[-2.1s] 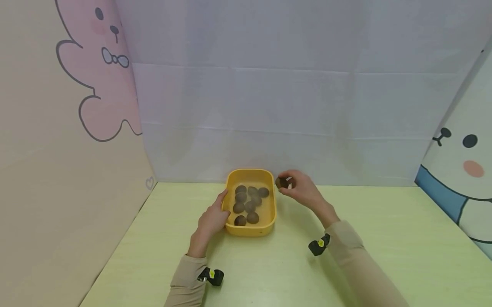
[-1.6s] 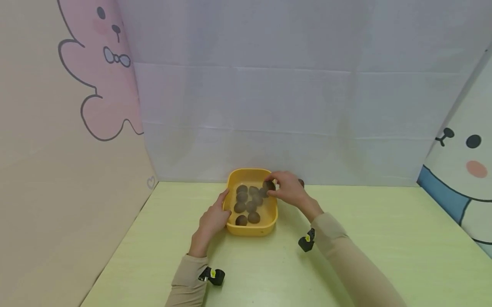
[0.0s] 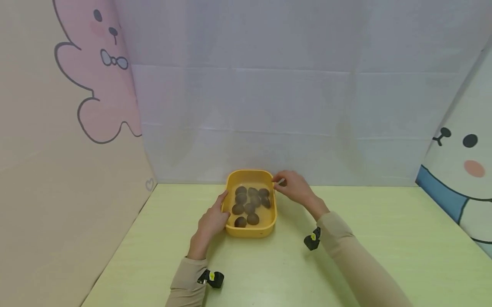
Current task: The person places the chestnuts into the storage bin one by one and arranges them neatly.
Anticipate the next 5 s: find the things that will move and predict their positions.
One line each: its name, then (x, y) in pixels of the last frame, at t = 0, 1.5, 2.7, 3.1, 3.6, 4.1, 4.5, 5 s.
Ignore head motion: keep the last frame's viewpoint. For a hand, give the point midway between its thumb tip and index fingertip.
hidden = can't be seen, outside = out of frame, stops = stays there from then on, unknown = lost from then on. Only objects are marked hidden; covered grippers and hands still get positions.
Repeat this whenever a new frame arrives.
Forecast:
brown chestnut: (283, 182) (282, 185) (284, 177) (278, 178) (264, 191) (259, 199) (261, 202) (263, 211)
right hand: (272, 184) (280, 184) (279, 179) (273, 179) (262, 191) (258, 200) (259, 205) (260, 198)

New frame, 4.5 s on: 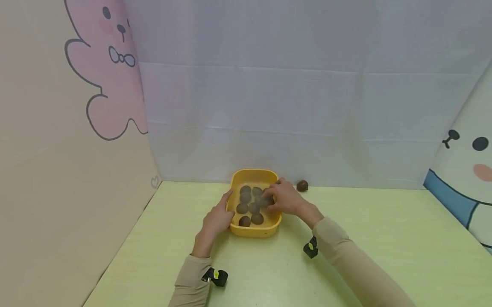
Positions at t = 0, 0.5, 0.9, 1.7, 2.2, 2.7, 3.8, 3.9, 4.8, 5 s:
brown chestnut: (266, 201) (268, 211) stops
brown chestnut: (302, 185) (302, 185) (302, 185) (302, 185) (302, 185) (302, 185) (303, 186) (303, 184) (292, 186) (287, 191)
right hand: (263, 205) (265, 198) (275, 191) (296, 180) (303, 179) (300, 183) (302, 186) (301, 185) (291, 188) (287, 192)

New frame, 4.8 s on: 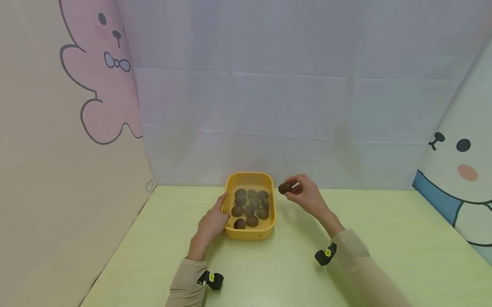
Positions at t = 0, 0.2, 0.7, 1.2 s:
brown chestnut: (285, 188) (280, 192) (273, 198) (269, 203)
right hand: (285, 189) (280, 194) (272, 199) (268, 204)

